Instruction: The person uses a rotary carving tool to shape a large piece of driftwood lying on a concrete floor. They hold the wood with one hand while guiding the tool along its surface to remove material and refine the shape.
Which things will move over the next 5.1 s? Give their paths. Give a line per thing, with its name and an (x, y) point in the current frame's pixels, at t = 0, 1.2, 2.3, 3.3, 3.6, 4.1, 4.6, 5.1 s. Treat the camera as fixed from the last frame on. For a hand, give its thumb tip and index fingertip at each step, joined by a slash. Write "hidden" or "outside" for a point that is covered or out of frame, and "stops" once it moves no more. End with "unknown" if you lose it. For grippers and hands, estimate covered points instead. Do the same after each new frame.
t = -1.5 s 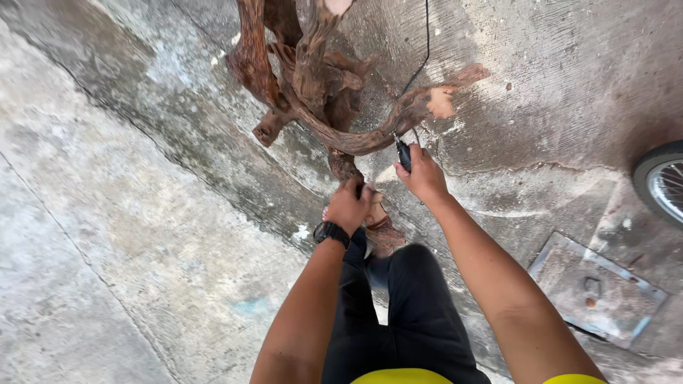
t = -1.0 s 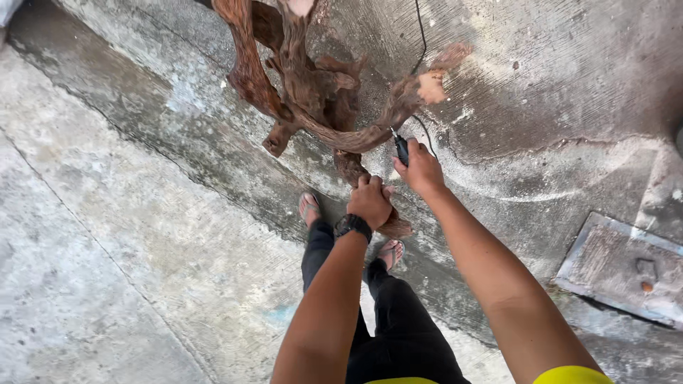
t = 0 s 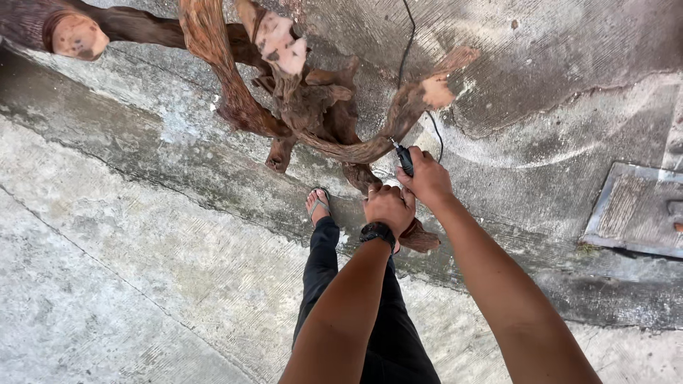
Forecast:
black corded rotary carving tool: (408, 164) (414, 195) (440, 198) (397, 195) (394, 185) (387, 182) stops
left hand: (406, 192)/(398, 198) (402, 235)/(398, 215) (412, 233)/(404, 203) (385, 269)/(384, 262) (380, 265)/(382, 256) (393, 227)/(370, 217) (385, 229)/(381, 219) (380, 227)/(373, 216)
right hand: (397, 171)/(410, 152) (403, 198)/(414, 186) (427, 197)/(440, 188) (384, 178)/(408, 170) (374, 175)/(396, 160) (375, 172)/(397, 154) (374, 174)/(398, 158) (368, 170)/(395, 155)

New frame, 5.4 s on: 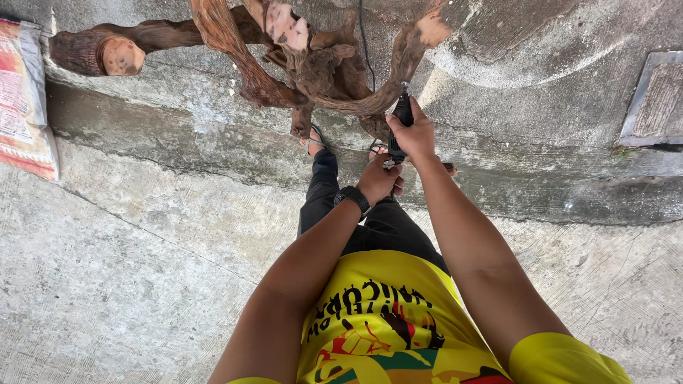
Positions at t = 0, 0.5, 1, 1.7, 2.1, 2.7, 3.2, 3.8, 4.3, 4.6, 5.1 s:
black corded rotary carving tool: (400, 125) (395, 125) (395, 124) (392, 123) (393, 123) (392, 123) (392, 123) (416, 120) (414, 122) (412, 123) (400, 124)
left hand: (397, 165)/(390, 157) (394, 167)/(388, 158) (391, 168)/(385, 158) (386, 164)/(381, 155) (384, 164)/(380, 156) (380, 162)/(377, 151) (383, 164)/(381, 154) (439, 164)/(432, 153) (435, 167)/(425, 155) (428, 169)/(421, 157) (407, 171)/(399, 156)

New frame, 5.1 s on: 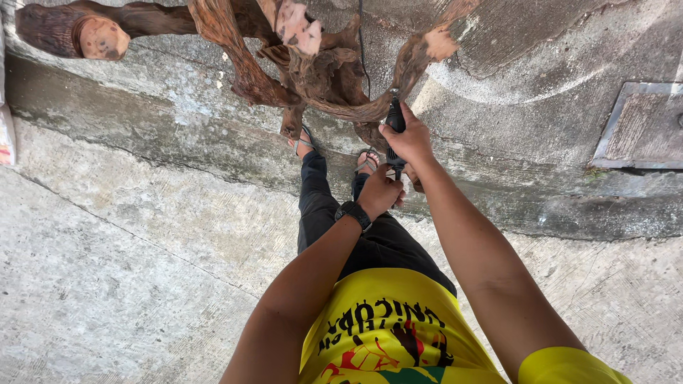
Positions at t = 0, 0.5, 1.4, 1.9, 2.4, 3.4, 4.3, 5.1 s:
black corded rotary carving tool: (396, 134) (390, 134) (392, 132) (411, 133) (446, 147) (454, 96) (442, 87) (440, 85)
left hand: (400, 183)/(392, 166) (392, 182)/(383, 166) (397, 181)/(388, 165) (436, 186)/(427, 161) (465, 245)/(465, 203) (417, 182)/(415, 166) (370, 170)/(370, 157) (367, 173)/(367, 163)
right hand: (380, 128)/(399, 103) (376, 125)/(397, 101) (375, 125)/(396, 101) (393, 132)/(405, 104) (436, 143)/(444, 114) (440, 106)/(441, 79) (430, 102)/(433, 75) (430, 101)/(431, 74)

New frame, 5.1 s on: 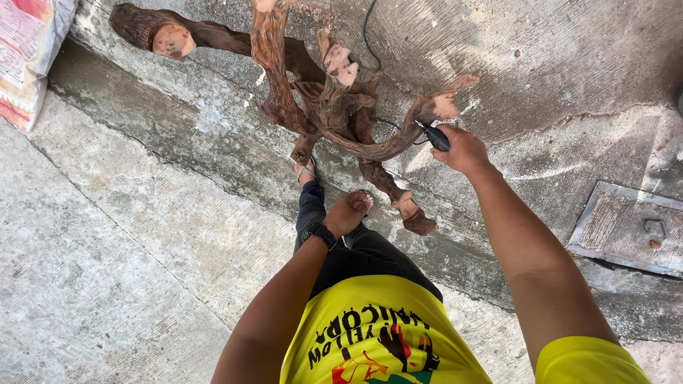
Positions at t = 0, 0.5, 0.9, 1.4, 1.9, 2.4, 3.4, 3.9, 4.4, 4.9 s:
black corded rotary carving tool: (442, 142) (440, 144) (443, 144) (442, 144) (439, 146) (437, 152) (542, 125) (566, 42) (449, 35) (412, 76)
left hand: (366, 203)/(367, 195) (362, 203)/(363, 196) (363, 206)/(363, 200) (370, 205)/(368, 201) (370, 206)/(371, 200) (368, 215)/(372, 216) (425, 112)/(398, 94) (435, 132)/(428, 124) (436, 136)/(429, 134) (426, 166)/(414, 165)
right hand: (431, 152)/(436, 132) (430, 154)/(434, 134) (432, 152)/(434, 133) (433, 151)/(433, 131) (431, 155)/(432, 134) (429, 161)/(430, 142) (522, 135)/(523, 115) (554, 66)/(546, 38) (461, 50)/(440, 41) (424, 74)/(401, 89)

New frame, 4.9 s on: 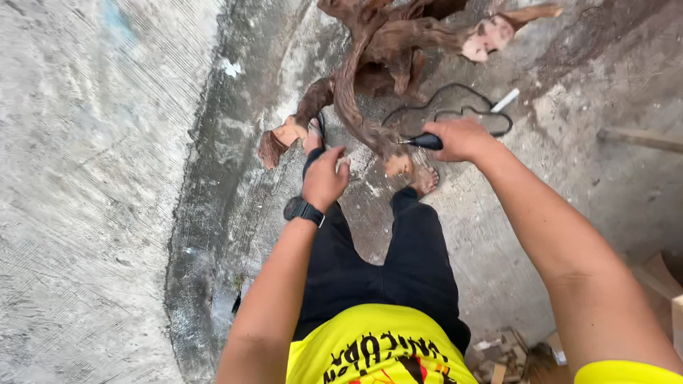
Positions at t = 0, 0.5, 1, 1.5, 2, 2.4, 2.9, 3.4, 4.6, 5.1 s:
left hand: (346, 161)/(346, 148) (354, 174)/(357, 163) (363, 173)/(365, 161) (367, 174)/(374, 141) (357, 167)/(373, 139) (354, 170)/(372, 139) (352, 164)/(372, 140) stops
right hand: (436, 154)/(422, 131) (439, 159)/(427, 146) (438, 157)/(424, 148) (435, 155)/(419, 147) (437, 147)/(422, 142) (436, 157)/(419, 148) stops

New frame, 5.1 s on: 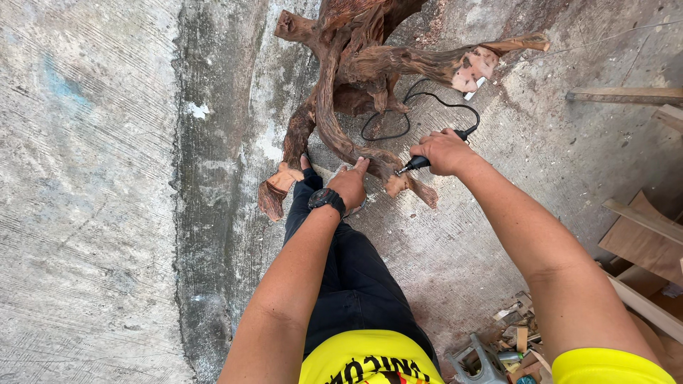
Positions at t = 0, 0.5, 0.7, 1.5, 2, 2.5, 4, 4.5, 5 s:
black corded rotary carving tool: (433, 153) (433, 149) (431, 148) (419, 130) (411, 124) (407, 125) (410, 127) (410, 127) (417, 127)
right hand: (434, 168)/(415, 158) (435, 163)/(418, 155) (433, 160)/(415, 153) (418, 139)/(406, 139) (413, 139)/(400, 132) (407, 139)/(395, 133) (411, 137)/(401, 134) (409, 135)/(399, 136) (415, 137)/(405, 138)

